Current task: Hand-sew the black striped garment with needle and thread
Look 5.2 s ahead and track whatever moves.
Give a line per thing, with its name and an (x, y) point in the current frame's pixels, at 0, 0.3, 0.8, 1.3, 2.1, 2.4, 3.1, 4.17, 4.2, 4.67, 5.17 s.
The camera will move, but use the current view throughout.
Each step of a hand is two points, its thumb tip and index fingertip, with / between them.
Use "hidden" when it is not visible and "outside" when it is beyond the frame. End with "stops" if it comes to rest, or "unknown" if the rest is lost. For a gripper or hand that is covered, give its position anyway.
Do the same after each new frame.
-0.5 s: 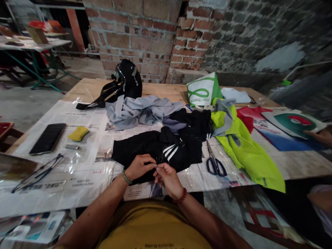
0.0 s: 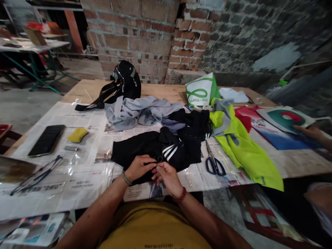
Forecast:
sewing needle with thread: (157, 164) (157, 164) (155, 157) (153, 156) (152, 157) (153, 155) (152, 154) (164, 129) (165, 128) (171, 116) (179, 98)
left hand: (156, 164)/(158, 164) (152, 159)/(156, 159) (152, 159)/(154, 159) (151, 159)/(155, 160) (150, 158)/(153, 159) (152, 158)/(153, 159) (152, 160)/(152, 163) (149, 159)/(150, 160) stops
right hand: (156, 165)/(155, 167) (161, 169)/(159, 165) (178, 150)/(175, 145) (154, 155)/(153, 154) (153, 156)/(154, 154) (154, 150)/(155, 151) (153, 148)/(154, 149) (162, 129)/(165, 131) (163, 129)/(166, 130) (172, 112)/(174, 115) (178, 95)/(180, 96)

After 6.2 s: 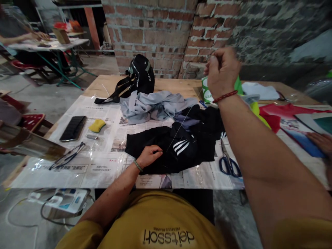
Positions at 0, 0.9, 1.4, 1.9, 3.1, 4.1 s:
sewing needle with thread: (210, 57) (175, 135) (175, 133) (174, 133) (167, 147) (166, 152)
left hand: (162, 152)/(163, 153) (165, 157)/(165, 157) (135, 155)/(134, 156) (160, 149)/(163, 144) (164, 155)/(165, 155) (165, 155)/(166, 156)
right hand: (212, 58)/(210, 60) (175, 133)/(174, 134) (175, 133)/(174, 133) (175, 133)/(173, 134) (172, 146)/(167, 147) (170, 152)/(165, 153)

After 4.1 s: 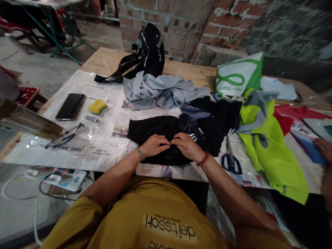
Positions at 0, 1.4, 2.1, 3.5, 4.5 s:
sewing needle with thread: (171, 143) (173, 138) (170, 143) (173, 140) (190, 115)
right hand: (175, 143)/(169, 144) (173, 134)/(175, 141) (190, 134)/(187, 129) (176, 142)/(173, 142) (196, 109)/(195, 113)

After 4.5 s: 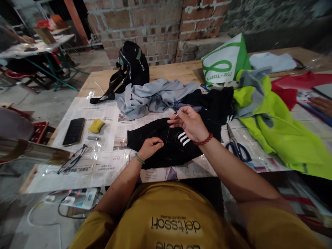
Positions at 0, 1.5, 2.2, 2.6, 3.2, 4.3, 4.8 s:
sewing needle with thread: (175, 116) (206, 41) (171, 139) (183, 134) (182, 136) (213, 128) (188, 140)
left hand: (164, 144)/(164, 145) (163, 144)/(163, 145) (163, 142)/(163, 145) (164, 146)/(165, 146) (136, 147)/(142, 143) (162, 142)/(164, 143) (161, 142)/(163, 142)
right hand: (177, 110)/(180, 112) (212, 33)/(216, 30) (175, 134)/(176, 135) (186, 132)/(185, 134) (184, 133)/(183, 135) (219, 129)/(221, 125) unknown

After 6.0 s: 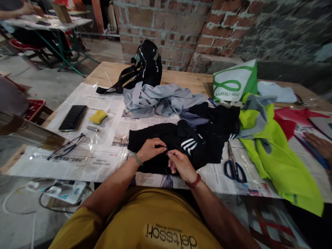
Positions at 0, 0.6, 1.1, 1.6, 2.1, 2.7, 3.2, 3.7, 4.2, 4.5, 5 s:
black garment with white stripes: (169, 141) (169, 140) (169, 140) (170, 139) (170, 140) (170, 136) stops
sewing needle with thread: (168, 152) (168, 151) (168, 149) (168, 144) (169, 143) (166, 141) (170, 142) stops
right hand: (167, 153)/(167, 155) (168, 153)/(167, 156) (168, 151)/(167, 152) (169, 149)/(171, 149) (187, 139)/(183, 140) (167, 142)/(166, 142) (171, 138)/(171, 140) stops

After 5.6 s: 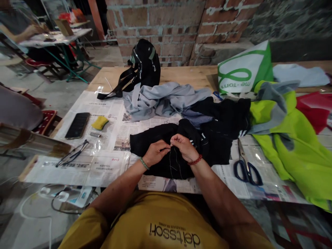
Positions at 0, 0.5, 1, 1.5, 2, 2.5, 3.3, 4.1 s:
black garment with white stripes: (170, 137) (169, 140) (169, 145) (168, 145) (168, 145) (168, 145) (164, 146) (164, 145)
sewing needle with thread: (171, 145) (172, 138) (178, 118) (191, 88) (203, 60) (211, 54) (164, 140) (163, 145)
left hand: (169, 149)/(171, 150) (167, 149)/(168, 148) (164, 149)/(165, 147) (164, 149)/(165, 147) (164, 149)/(165, 147) (164, 149)/(165, 148) (159, 150)/(162, 148) (159, 150)/(163, 150)
right hand: (170, 140)/(172, 141) (174, 135)/(176, 135) (178, 114)/(182, 116) (189, 83)/(194, 85) (205, 58)/(208, 55) (215, 52)/(218, 46) (168, 139)/(163, 141) (168, 144)/(161, 146)

